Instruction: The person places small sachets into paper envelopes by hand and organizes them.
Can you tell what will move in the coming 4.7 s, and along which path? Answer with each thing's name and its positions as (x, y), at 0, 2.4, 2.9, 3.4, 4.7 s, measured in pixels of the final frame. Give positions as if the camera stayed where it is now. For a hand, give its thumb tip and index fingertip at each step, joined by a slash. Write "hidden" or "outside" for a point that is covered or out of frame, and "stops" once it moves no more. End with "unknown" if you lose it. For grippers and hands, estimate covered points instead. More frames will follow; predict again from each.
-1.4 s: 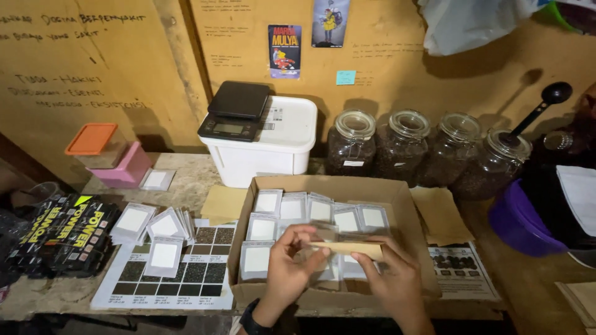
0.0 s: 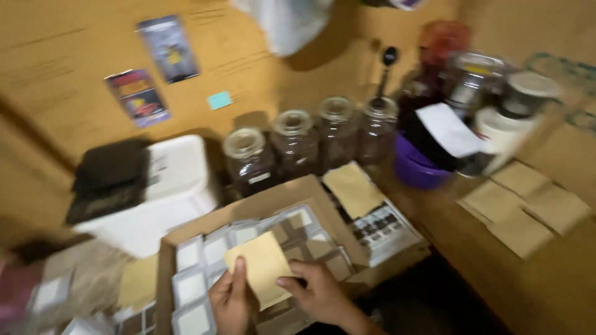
brown paper envelope: (261, 270) (494, 231) stops
left hand: (239, 260)/(252, 279) (279, 272)/(282, 278) (276, 271)/(278, 274) stops
right hand: (277, 278)/(276, 281) (492, 332)/(494, 334) (255, 220)/(265, 235) unknown

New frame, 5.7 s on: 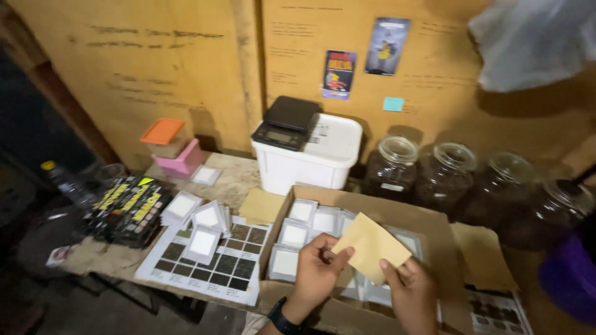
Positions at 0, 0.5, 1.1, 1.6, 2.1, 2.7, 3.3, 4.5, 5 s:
brown paper envelope: (372, 248) (372, 250) (363, 243) (359, 244) (358, 245) (351, 247) (351, 246) (360, 250) (353, 259)
left hand: (350, 248)/(343, 250) (350, 245)/(349, 239) (377, 275)/(369, 271) (374, 272)/(373, 272) (368, 268)/(366, 276) (370, 267)/(368, 270) (375, 267)/(374, 265) (352, 242)/(346, 212) (362, 253)/(342, 209)
right hand: (381, 262)/(382, 251) (382, 262)/(381, 255) (381, 268)/(369, 262) (377, 274)/(371, 260) (373, 276)/(369, 261) (377, 274)/(373, 279) (375, 275)/(380, 264) (363, 284)/(365, 280) (352, 291)/(354, 272)

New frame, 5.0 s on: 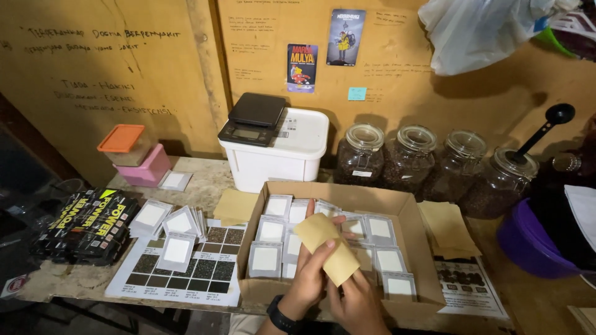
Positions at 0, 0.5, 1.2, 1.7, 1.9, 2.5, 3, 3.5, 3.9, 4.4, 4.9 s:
brown paper envelope: (327, 248) (335, 249) (306, 238) (308, 239) (307, 239) (306, 239) (304, 236) (300, 232) (301, 233) (302, 234) (299, 242)
white sachet: hidden hidden (361, 263) (361, 263) (361, 263) (363, 251) (331, 249) (318, 244) (322, 247) (320, 247) hidden
left hand: (334, 240)/(312, 200) (331, 243)/(320, 205) (284, 221)/(285, 208) (284, 220)/(287, 209) (284, 220)/(288, 209) (283, 220)/(289, 212) (282, 219)/(291, 220) (280, 222)/(280, 207) (282, 222)/(280, 207) (280, 220)/(290, 211) (284, 220)/(292, 215)
right hand: (330, 279)/(331, 260) (325, 280)/(328, 264) (374, 255)/(372, 246) (370, 277)/(367, 240) (367, 279)/(368, 245) (365, 261)/(367, 248) (342, 255)/(339, 245) (333, 254)/(323, 240) (330, 252)/(326, 242) (328, 256)/(329, 251) (313, 267)/(315, 250)

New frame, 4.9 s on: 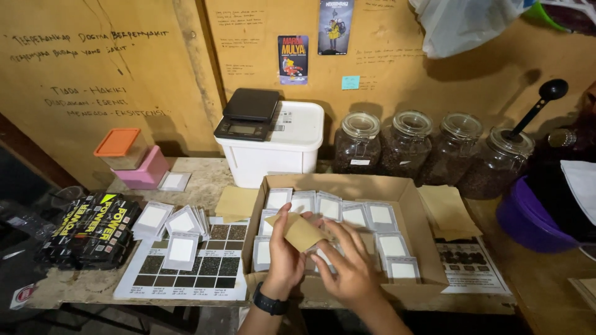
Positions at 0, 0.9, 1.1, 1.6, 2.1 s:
brown paper envelope: (300, 232) (347, 231) (346, 231) (337, 239) (340, 235)
left hand: (284, 211)/(292, 205) (333, 236)/(333, 230) (337, 241)/(334, 236) (340, 237)/(342, 231) (345, 247)/(343, 233)
right hand: (316, 254)/(316, 238) (365, 235)/(381, 221) (356, 237)/(366, 220) (343, 243)/(339, 246) (353, 233)/(355, 253)

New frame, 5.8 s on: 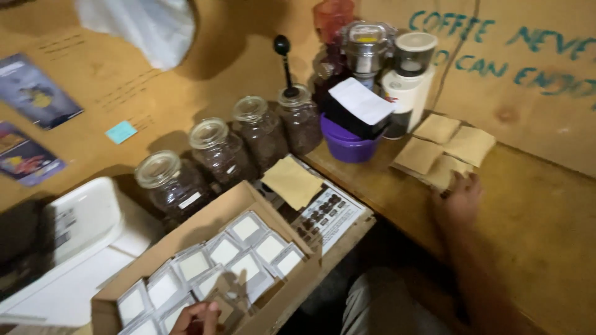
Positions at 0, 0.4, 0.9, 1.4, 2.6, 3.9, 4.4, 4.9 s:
brown paper envelope: (449, 173) (439, 182) (439, 182) (439, 182) (439, 182) hidden hidden hidden
brown paper envelope: (292, 181) (292, 181) (292, 181) (279, 167) (220, 277) (221, 282) (218, 284) (214, 283)
left hand: (216, 307)/(214, 310) (227, 309)/(223, 312) (226, 313)/(222, 319) (227, 313)/(221, 321) (188, 312)/(138, 303) (197, 318)/(195, 333) (196, 322)/(195, 332) (189, 317)/outside
right hand: (434, 187)/(456, 172) (366, 197)/(373, 185) (289, 201)/(293, 187) (295, 176)/(291, 172) (227, 279)/(241, 280) unknown

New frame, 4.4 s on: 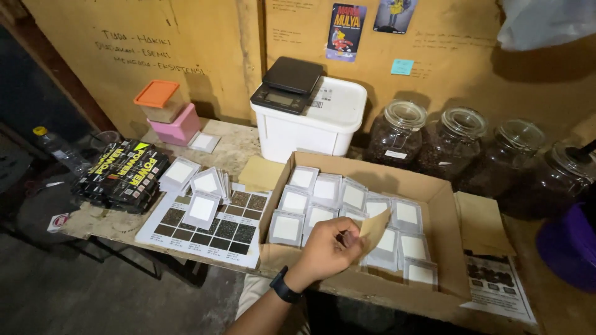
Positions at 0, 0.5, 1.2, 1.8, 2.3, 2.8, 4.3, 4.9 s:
brown paper envelope: (373, 231) (371, 227) (356, 219) (354, 230) (353, 233) (351, 232) (327, 221) (354, 216)
left hand: (362, 240)/(356, 245) (358, 232)/(348, 241) (365, 235)/(358, 239) (365, 240)/(359, 244) (363, 244)/(360, 247) (357, 247)/(362, 247) (350, 238)/(347, 248) (352, 222)/(350, 214)

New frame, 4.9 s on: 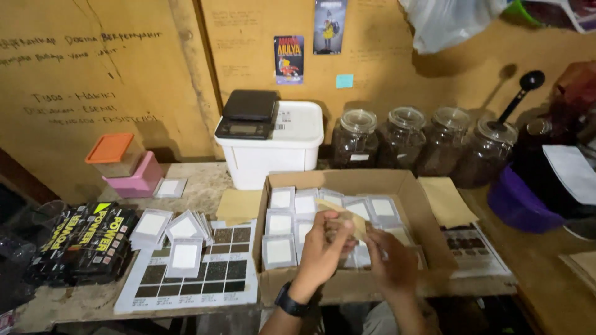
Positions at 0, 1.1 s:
left hand: (348, 223)/(342, 217) (330, 215)/(319, 194)
right hand: (369, 240)/(368, 234) (342, 260)/(352, 238)

